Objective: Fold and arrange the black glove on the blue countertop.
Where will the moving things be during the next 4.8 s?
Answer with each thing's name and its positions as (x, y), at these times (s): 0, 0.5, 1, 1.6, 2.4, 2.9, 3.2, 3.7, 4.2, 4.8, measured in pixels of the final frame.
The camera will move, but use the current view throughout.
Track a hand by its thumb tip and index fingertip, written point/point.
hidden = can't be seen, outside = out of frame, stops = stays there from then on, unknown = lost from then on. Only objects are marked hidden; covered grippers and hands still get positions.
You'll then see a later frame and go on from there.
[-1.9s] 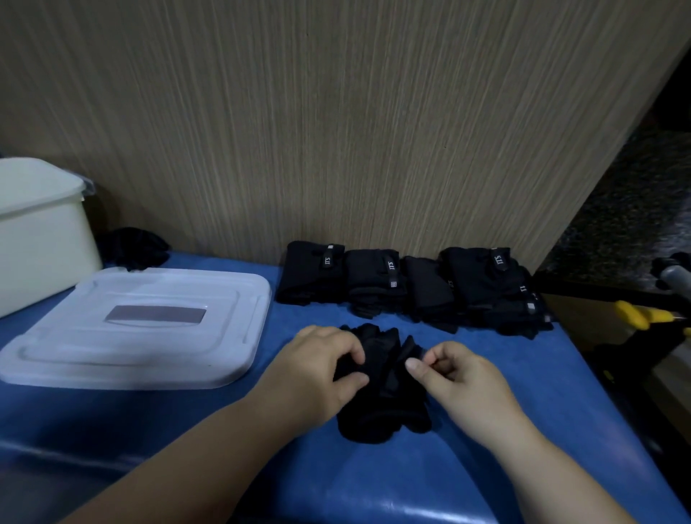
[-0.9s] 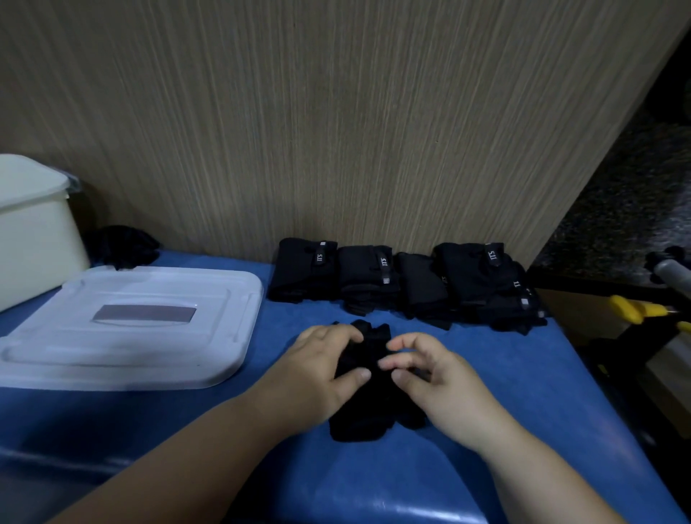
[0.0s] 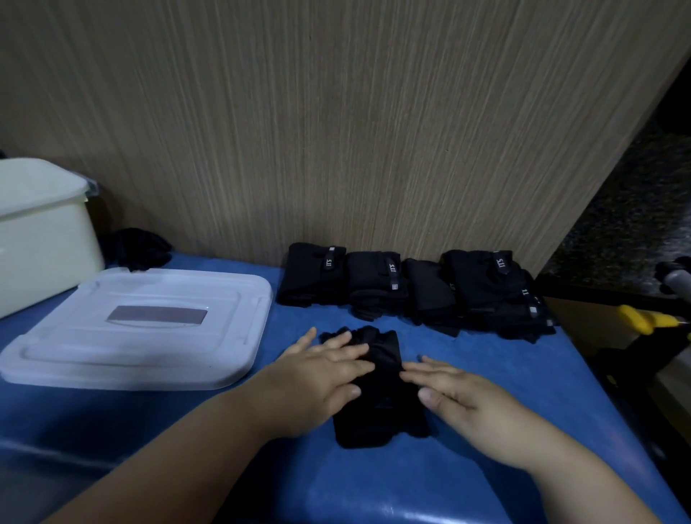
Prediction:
black fingerless glove: (376, 389) (375, 384) (376, 378) (380, 367) (384, 368) (387, 371) (378, 373) (387, 385) (400, 389) (399, 382)
left hand: (361, 383)/(381, 353) (334, 415)/(370, 381) (361, 367)/(357, 375) (354, 356)/(352, 325) (352, 354)/(345, 313) (378, 386)/(390, 334) (381, 393)/(375, 334) (367, 380)/(365, 351) (392, 390)/(395, 348) (393, 381)/(390, 345)
right hand: (412, 393)/(392, 367) (420, 413)/(390, 380) (409, 423)/(392, 380) (408, 364)/(426, 387) (412, 365)/(418, 346) (396, 371)/(383, 333) (388, 387)/(387, 337) (393, 385)/(404, 365) (405, 384)/(416, 334) (414, 374)/(422, 328)

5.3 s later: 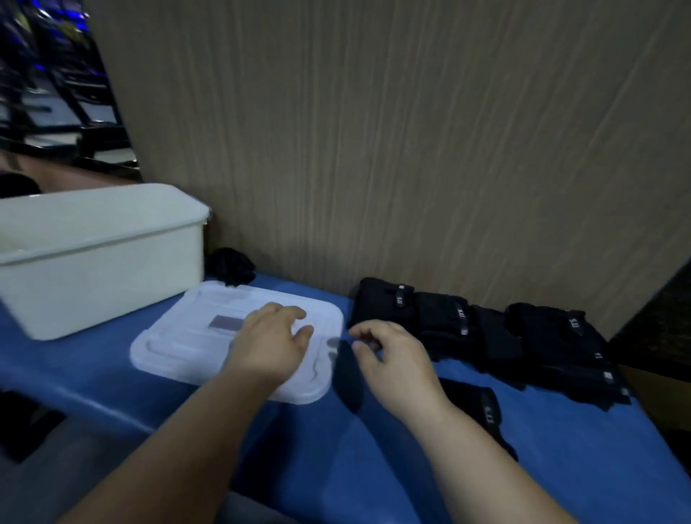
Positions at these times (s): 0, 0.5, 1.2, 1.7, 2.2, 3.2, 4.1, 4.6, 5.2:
black fingerless glove: (230, 266) (230, 266) (254, 322) (380, 405) (447, 429) (438, 446) (455, 452) (444, 442) (427, 428)
left hand: (306, 321)/(302, 309) (209, 302)/(205, 291) (224, 285)/(216, 283) (354, 379)/(365, 345) (426, 414)/(416, 397) (409, 433)/(415, 414) (412, 430)/(407, 423) (426, 397)/(411, 387) (416, 421)/(389, 413)
right hand: (356, 342)/(347, 333) (223, 276)/(244, 256) (276, 334)/(259, 337) (420, 410)/(386, 410) (495, 415)/(461, 398) (454, 415)/(450, 398) (452, 400)/(489, 424) (448, 410)/(450, 363) (440, 464)/(421, 434)

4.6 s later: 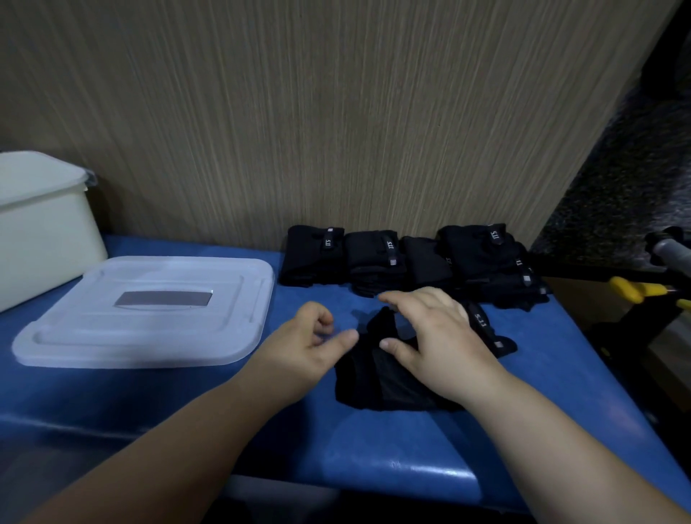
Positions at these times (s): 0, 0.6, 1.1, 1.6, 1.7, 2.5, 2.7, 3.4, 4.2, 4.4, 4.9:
black fingerless glove: (485, 328) (485, 328) (485, 328) (485, 328) (485, 328) (485, 328) (495, 334) (520, 347) hidden hidden hidden
black fingerless glove: (380, 370) (363, 360) (378, 354) (389, 350) (387, 352) (399, 365) (427, 329) (468, 321) (448, 233) (439, 207) (417, 228)
left hand: (354, 329)/(340, 323) (350, 355)/(321, 353) (327, 365)/(377, 347) (367, 350)/(371, 354) (366, 341)/(369, 343) (387, 356)/(361, 348) (420, 314)/(400, 297) (462, 314)/(428, 294) (432, 228)/(413, 206) (424, 208)/(408, 185) (405, 226)/(395, 198)
right hand: (379, 337)/(378, 292) (376, 390)/(355, 366) (412, 373)/(382, 362) (401, 409)/(385, 346) (396, 381)/(397, 339) (395, 348)/(401, 329) (430, 316)/(444, 309) (471, 315)/(493, 304) (466, 227)/(490, 202) (453, 197)/(471, 168) (431, 221)/(433, 214)

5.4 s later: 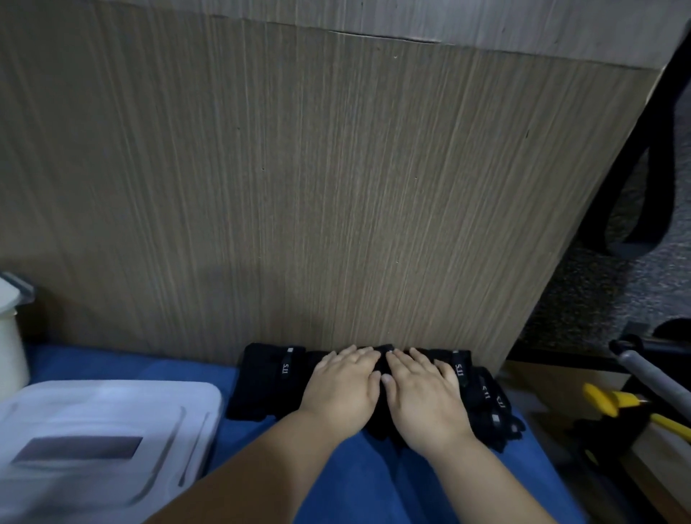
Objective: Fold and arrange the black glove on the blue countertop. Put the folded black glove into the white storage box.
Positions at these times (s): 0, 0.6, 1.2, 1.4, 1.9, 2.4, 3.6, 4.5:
white storage box: (10, 337) (10, 337) (10, 337) (10, 337) (10, 337) outside (87, 367) (81, 413)
left hand: (376, 365)/(379, 342) (375, 380)/(374, 354) (329, 362)/(329, 334) (233, 375)/(231, 354) outside outside outside outside
right hand: (393, 373)/(387, 344) (390, 383)/(386, 348) (365, 356)/(363, 335) (290, 353)/(289, 340) outside outside (204, 394)/(204, 386) (223, 427)/(219, 411)

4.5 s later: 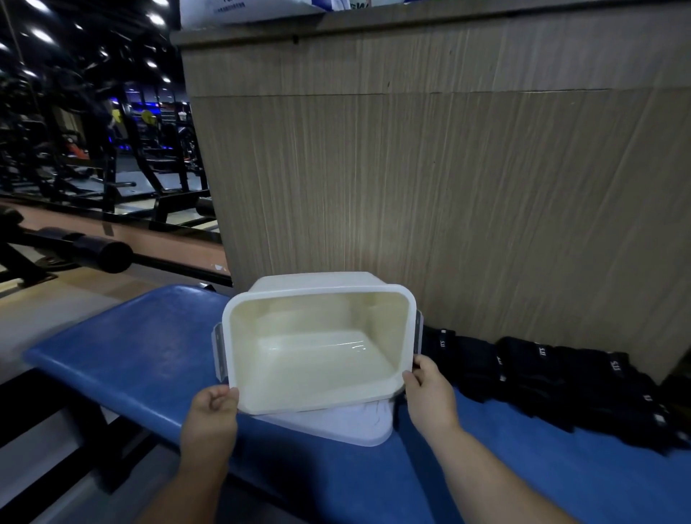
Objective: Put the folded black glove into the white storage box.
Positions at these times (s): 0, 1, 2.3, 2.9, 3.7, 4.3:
white storage box: (318, 346) (294, 329) stops
folded black glove: (439, 348) (439, 348) (439, 348) (421, 344) (322, 357) (305, 351)
left hand: (231, 390)/(230, 391) (221, 389)/(232, 397) (418, 346)/(394, 348) (408, 344)/(405, 344) (302, 343)/(297, 343) (297, 353)/(298, 338)
right hand: (407, 372)/(402, 361) (377, 363)/(369, 337) (442, 359)/(443, 362) (454, 351)/(451, 378) (336, 355)/(342, 343) (316, 348)/(322, 331)

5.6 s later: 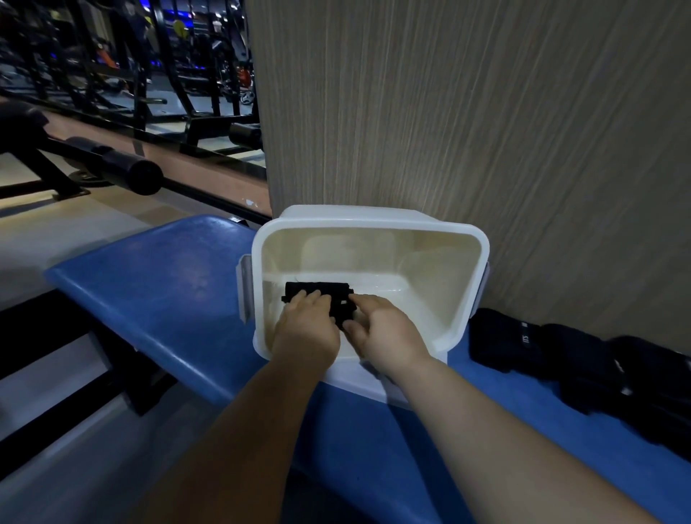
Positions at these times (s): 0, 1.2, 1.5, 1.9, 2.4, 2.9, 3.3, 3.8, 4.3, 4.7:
folded black glove: (505, 341) (505, 341) (505, 341) (512, 352) (476, 372) (417, 335) (398, 321) (379, 318) (384, 310) (380, 301)
left hand: (329, 310)/(326, 287) (500, 353)/(484, 353) (508, 346)/(480, 346) (510, 359)/(500, 360) (447, 349)/(452, 347) (393, 314)/(396, 311) (358, 299)/(362, 278) (350, 319)/(351, 288) (344, 319)/(350, 286) (352, 314)/(350, 287)
right hand: (349, 316)/(349, 290) (536, 406)/(534, 355) (535, 404)/(534, 354) (546, 385)/(536, 376) (496, 375)/(509, 356) (426, 342)/(432, 328) (404, 316)/(426, 307) (399, 316)/(400, 282) (375, 323)/(380, 293) (371, 314)/(376, 285)

